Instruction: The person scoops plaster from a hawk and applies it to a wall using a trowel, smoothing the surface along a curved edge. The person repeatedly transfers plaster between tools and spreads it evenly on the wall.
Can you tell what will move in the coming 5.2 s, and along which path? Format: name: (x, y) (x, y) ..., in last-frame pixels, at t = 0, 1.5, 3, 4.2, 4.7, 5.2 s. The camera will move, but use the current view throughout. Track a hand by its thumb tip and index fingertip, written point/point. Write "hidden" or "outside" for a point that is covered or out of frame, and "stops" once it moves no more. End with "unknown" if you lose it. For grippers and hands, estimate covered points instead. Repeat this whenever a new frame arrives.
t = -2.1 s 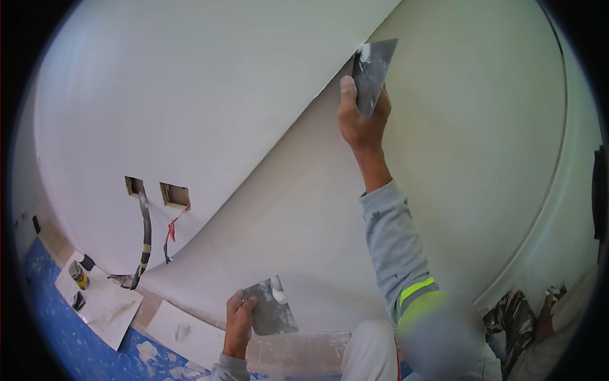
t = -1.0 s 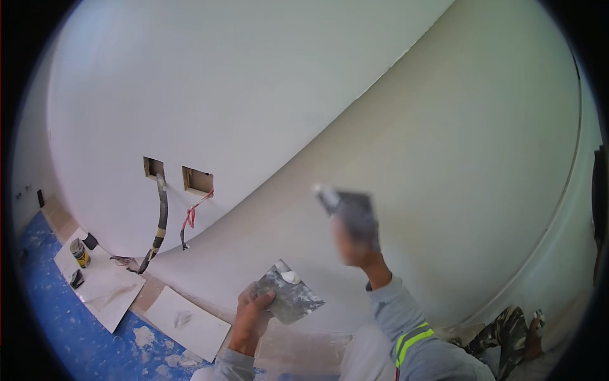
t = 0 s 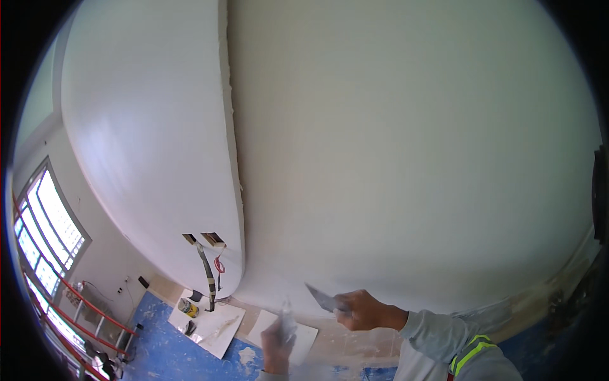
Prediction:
rectangular steel plaster scraper: (325, 300) (333, 312) (331, 56) outside (267, 0) (267, 15)
plaster-smeared steel scraper: (286, 322) (318, 318) (304, 324) (298, 327) stops
left hand: (278, 320)/(285, 314) (300, 318)/(303, 306) (292, 323)/(295, 321) (283, 325)/(288, 324) stops
right hand: (335, 312)/(333, 307) (335, 318)/(316, 301) (309, 87)/(307, 82) (261, 15)/(253, 8) (263, 21)/(255, 10) (262, 38)/(255, 25)

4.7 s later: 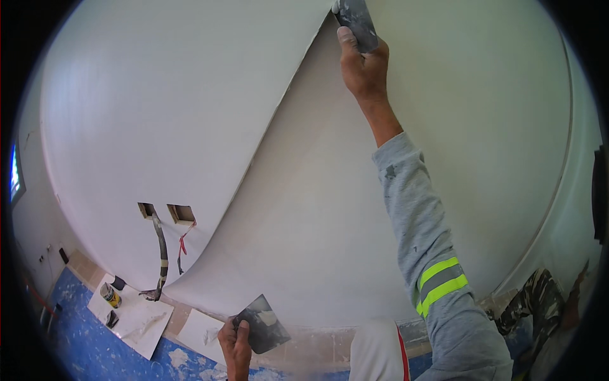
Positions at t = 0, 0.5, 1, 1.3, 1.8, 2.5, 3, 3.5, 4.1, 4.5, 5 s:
rectangular steel plaster scraper: (356, 21) (350, 31) (342, 47) (336, 62) (327, 93) (311, 135) (294, 164) (283, 185) (266, 206) (259, 216) (252, 225)
plaster-smeared steel scraper: (261, 325) (259, 325) (256, 326) (253, 326) (249, 326) (243, 325) (239, 327) (231, 328) (225, 329) (221, 330) (218, 330)
left hand: (245, 321)/(248, 321) (244, 322)/(246, 322) (240, 322)/(243, 322) (237, 323)/(239, 321) (234, 323)/(237, 321) (228, 323)/(231, 320) (224, 324)/(226, 321) (215, 326)/(219, 324) (210, 327)/(213, 325) (205, 326)/(209, 325) (202, 327)/(206, 326)
right hand: (345, 34)/(337, 20) (337, 45)/(332, 31) (323, 64)/(325, 47) (316, 76)/(321, 55) (300, 100)/(310, 77) (284, 138)/(296, 110) (271, 161)/(285, 133) (263, 179)/(276, 151) (250, 199)/(263, 172) (245, 211)/(258, 183) (239, 220)/(252, 193)

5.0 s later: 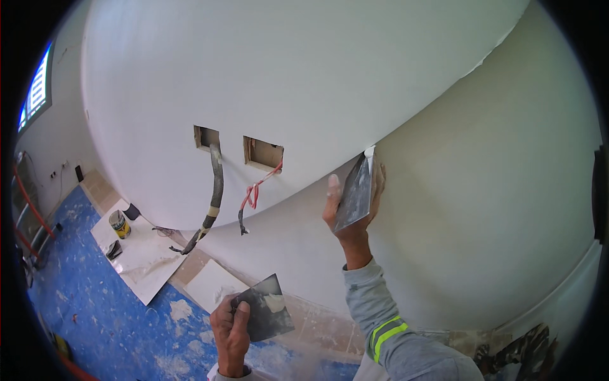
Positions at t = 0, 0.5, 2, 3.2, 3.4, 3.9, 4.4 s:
rectangular steel plaster scraper: (355, 194) (337, 201) (370, 316) (367, 232) (374, 200) (362, 185) (375, 172)
plaster-smeared steel scraper: (264, 309) (257, 311) (320, 315) (267, 294) (270, 297) (271, 302) (272, 302)
left hand: (245, 303)/(247, 299) (239, 303)/(242, 300) (309, 308)/(306, 294) (240, 291)/(243, 279) (240, 293)/(246, 284) (241, 297)/(248, 290) (244, 295)/(251, 290)
right hand: (335, 182)/(370, 157) (319, 189)/(355, 166) (380, 304)/(354, 301) (382, 223)/(358, 218) (393, 185)/(375, 182) (383, 170)/(379, 175) (403, 139)/(394, 154)

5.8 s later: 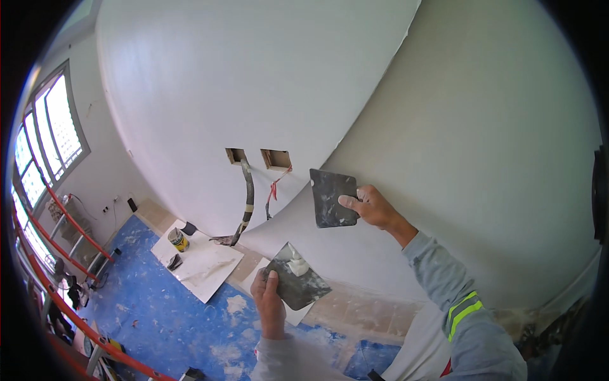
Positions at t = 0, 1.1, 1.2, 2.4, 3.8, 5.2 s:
rectangular steel plaster scraper: (334, 198) (420, 46) (422, 39) (359, 257) (346, 275) (319, 183)
plaster-smeared steel scraper: (296, 276) (299, 279) (301, 278) (346, 278) (316, 288) (279, 293)
left hand: (272, 272)/(278, 268) (276, 273)/(283, 271) (276, 273)/(283, 272) (324, 278)/(326, 266) (307, 286)/(310, 280) (255, 287)/(260, 279)
right hand: (340, 197)/(346, 208) (432, 35)/(421, 41) (434, 26)/(421, 33) (358, 276)/(345, 250) (356, 292)/(341, 273) (322, 193)/(325, 198)

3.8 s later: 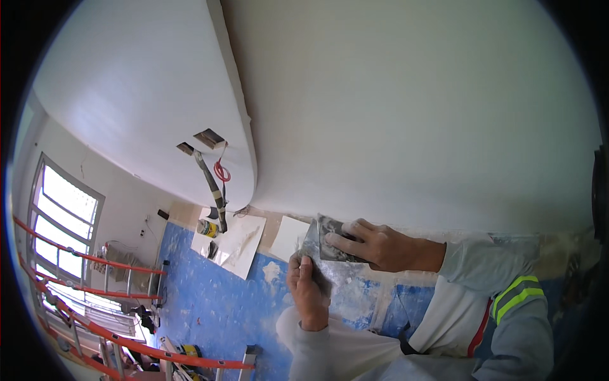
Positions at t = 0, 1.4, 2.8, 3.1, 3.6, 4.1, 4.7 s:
rectangular steel plaster scraper: (340, 239) (270, 141) (268, 52) (266, 18) outside outside hidden
plaster-smeared steel scraper: (314, 257) (279, 270) (283, 269) (284, 269) (287, 268) stops
left hand: (303, 258)/(307, 249) (253, 272)/(256, 261) (254, 271)/(260, 261) (254, 272)/(262, 260) (257, 272)/(262, 258) (257, 271)/(266, 259) (258, 270)/(269, 262)
right hand: (360, 255)/(330, 240) (277, 152)/(287, 153) (270, 46)/(292, 61) (267, 9)/(299, 29) outside unknown

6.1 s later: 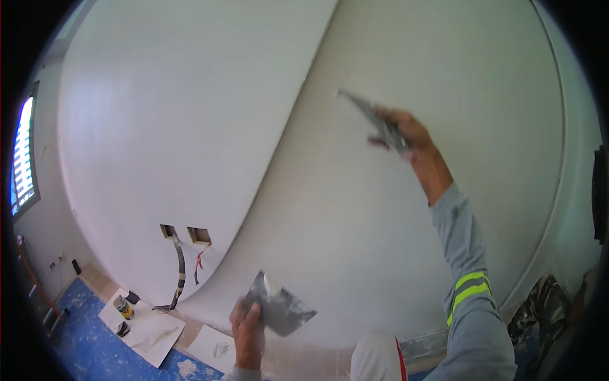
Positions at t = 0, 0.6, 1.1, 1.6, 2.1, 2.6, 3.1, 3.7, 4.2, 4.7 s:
rectangular steel plaster scraper: (375, 120) (369, 298) (306, 322) (415, 38) (382, 28) (351, 22) (352, 69) (318, 242) (284, 283) (288, 296)
plaster-smeared steel scraper: (281, 306) (283, 294) (214, 326) (228, 323) (229, 327) (234, 327) (241, 329) (252, 301) (258, 293) (267, 307)
left hand: (256, 305)/(258, 297) (254, 295)/(259, 288) (201, 329)/(200, 318) (215, 325)/(214, 314) (215, 329)/(213, 319) (217, 327)/(216, 318) (220, 328)/(215, 320) (233, 304)/(231, 293) (245, 312)/(255, 294) (249, 309)/(250, 299)
right hand: (374, 104)/(368, 115) (353, 292)/(348, 289) (316, 323)/(312, 329) (400, 51)/(394, 60) outside (360, 17)/(351, 23) (336, 86)/(340, 106) (328, 253)/(318, 249) (287, 284)/(278, 278) (291, 304)/(274, 287)

